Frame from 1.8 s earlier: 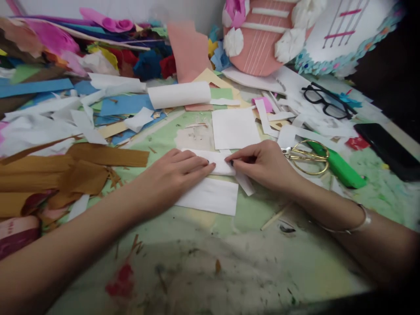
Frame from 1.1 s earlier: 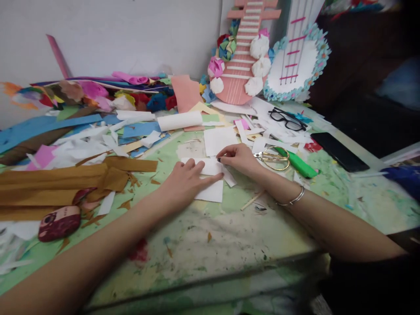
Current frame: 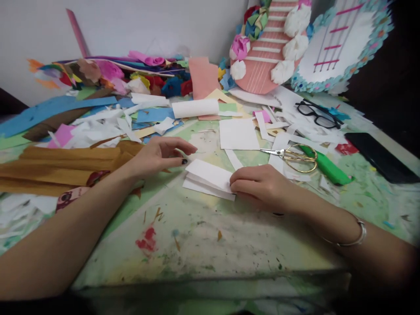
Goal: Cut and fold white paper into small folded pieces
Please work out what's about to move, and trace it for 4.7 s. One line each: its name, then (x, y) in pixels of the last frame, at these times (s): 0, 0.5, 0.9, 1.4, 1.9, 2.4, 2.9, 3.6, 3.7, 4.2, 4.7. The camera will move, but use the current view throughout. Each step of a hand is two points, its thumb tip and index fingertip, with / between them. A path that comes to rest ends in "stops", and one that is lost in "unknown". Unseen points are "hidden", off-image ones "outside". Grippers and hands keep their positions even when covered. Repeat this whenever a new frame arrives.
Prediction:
folded white paper strip: (210, 175) (207, 183) (205, 182) (205, 183) (208, 184) (207, 182) stops
left hand: (188, 160)/(195, 154) (189, 180)/(201, 171) (195, 167)/(199, 167) (199, 171)/(204, 168) (201, 172)/(206, 167) (191, 164)/(190, 165) (194, 168)/(189, 169) (196, 167)/(192, 169) (196, 167)/(191, 168) (196, 167)/(191, 169) (205, 177)/(207, 173)
right hand: (238, 189)/(233, 194) (234, 195)/(233, 201) (232, 194)/(231, 199) (230, 198)/(230, 200) (233, 182)/(229, 179) (233, 186)/(230, 186) (233, 179)/(235, 177) (234, 178)/(228, 175) (234, 180)/(226, 178) (229, 197)/(218, 190) (227, 196)/(220, 196)

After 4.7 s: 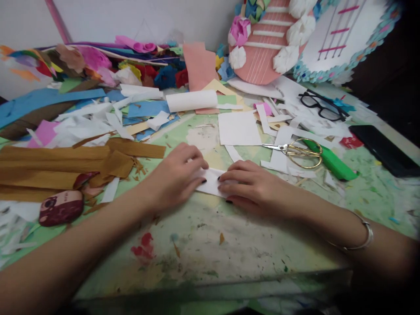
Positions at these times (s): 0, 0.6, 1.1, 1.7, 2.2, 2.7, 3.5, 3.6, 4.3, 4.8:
folded white paper strip: (210, 181) (208, 179) (210, 179) (213, 181) (215, 181) (222, 183) (213, 175) stops
square white paper sheet: (239, 128) (239, 128) (239, 128) (239, 128) (239, 128) (239, 128) (232, 125) (223, 126) (205, 198) (196, 197)
left hand: (205, 176)/(207, 171) (216, 203)/(217, 176) (215, 203)/(213, 173) (214, 203)/(207, 168) (216, 204)/(197, 170) (219, 208)/(228, 177) (203, 165)/(204, 157) (193, 148)/(196, 147) (192, 163)/(196, 158) (186, 218)/(197, 184)
right hand: (229, 196)/(221, 196) (228, 199)/(221, 196) (224, 210)/(212, 190) (213, 212)/(221, 176) (222, 212)/(235, 176) (234, 177)/(234, 165) (239, 148)/(232, 132) (243, 154)/(229, 142) (235, 221)/(220, 233) (227, 228)/(198, 217)

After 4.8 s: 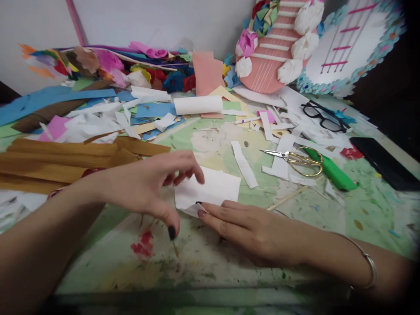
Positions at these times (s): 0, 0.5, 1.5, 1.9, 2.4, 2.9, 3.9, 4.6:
square white paper sheet: (198, 198) (207, 206) (203, 212) (204, 202) (208, 194) (207, 198) (209, 204) (210, 184)
left hand: (189, 218)/(200, 185) (180, 211)/(185, 223) (177, 194)/(181, 199) (175, 194)/(178, 198) (181, 192)/(179, 197) (183, 188)/(184, 191) (182, 188)/(180, 191) (190, 181)/(175, 189)
right hand: (228, 230)/(199, 217) (225, 252)/(199, 233) (229, 221)/(230, 228) (226, 215)/(232, 224) (233, 208)/(238, 217) (236, 211)/(247, 222) (231, 212)/(236, 223) (230, 192)/(243, 207)

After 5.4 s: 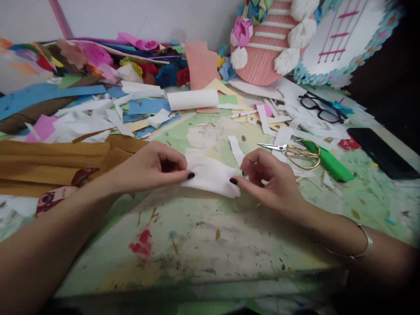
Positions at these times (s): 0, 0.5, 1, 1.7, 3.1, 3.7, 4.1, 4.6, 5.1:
square white paper sheet: (212, 177) (225, 188) (211, 181) (206, 195) (206, 183) (206, 181) stops
left hand: (191, 174)/(181, 183) (221, 220)/(214, 213) (180, 189)/(191, 193) (179, 189)/(187, 193) (179, 184)/(170, 189) (177, 181)/(171, 185) (176, 182)/(175, 176) (184, 173)/(184, 165) (187, 167)/(182, 169)
right hand: (234, 180)/(240, 173) (250, 219)/(235, 217) (241, 200)/(234, 204) (231, 204)/(230, 205) (231, 194)/(245, 204) (230, 187)/(242, 200) (230, 186)/(242, 200) (231, 187)/(241, 201) (232, 186)/(242, 189)

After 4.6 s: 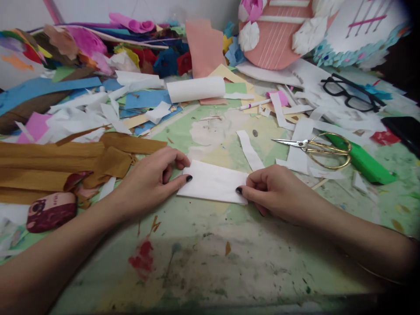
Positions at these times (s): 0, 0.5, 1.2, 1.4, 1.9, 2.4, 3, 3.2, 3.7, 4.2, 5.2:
square white paper sheet: (214, 183) (214, 183) (221, 168) (217, 177) (214, 181) (215, 183) (217, 183) stops
left hand: (187, 176)/(187, 166) (191, 170)/(185, 171) (186, 163)/(185, 167) (188, 176)/(187, 181) (182, 185)/(191, 190) (183, 185)/(194, 190) (183, 184)/(193, 191) (183, 185)/(191, 191) (180, 185)/(188, 187) (195, 204)/(205, 178) (209, 212)/(216, 173)
right hand: (242, 192)/(254, 209) (244, 191)/(255, 195) (256, 174)/(248, 182) (249, 181)/(242, 191) (247, 190)/(237, 198) (244, 200)/(236, 203) (252, 199)/(242, 197) (254, 205)/(240, 191) (251, 208)/(238, 202) (250, 210)/(238, 204) (226, 236)/(216, 193)

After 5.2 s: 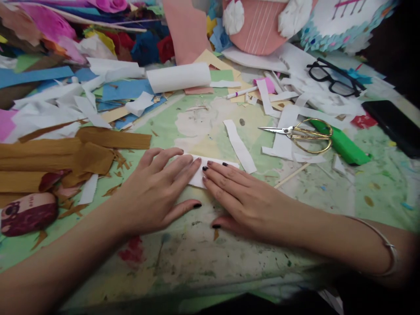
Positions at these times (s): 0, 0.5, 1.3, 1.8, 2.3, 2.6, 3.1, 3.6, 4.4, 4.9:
square white paper sheet: (205, 172) (204, 173) (208, 174) (205, 174) (204, 174) (208, 173) (210, 173) (211, 174) (213, 180) (215, 183)
left hand: (197, 202)/(202, 164) (198, 201)/(202, 162) (188, 183)/(190, 159) (176, 180)/(190, 170) (176, 184)/(189, 172) (205, 206)/(218, 178) (222, 222)/(229, 171) (224, 217)/(235, 172) (244, 224)/(246, 179) (204, 187)/(209, 184)
right hand: (213, 222)/(203, 182) (213, 221)/(206, 187) (254, 159)/(243, 158) (234, 188)/(227, 194) (235, 199)/(232, 201) (235, 200)/(233, 203) (236, 212)/(229, 205) (260, 149)/(253, 160) (261, 135)/(257, 144) (271, 133)/(265, 141)

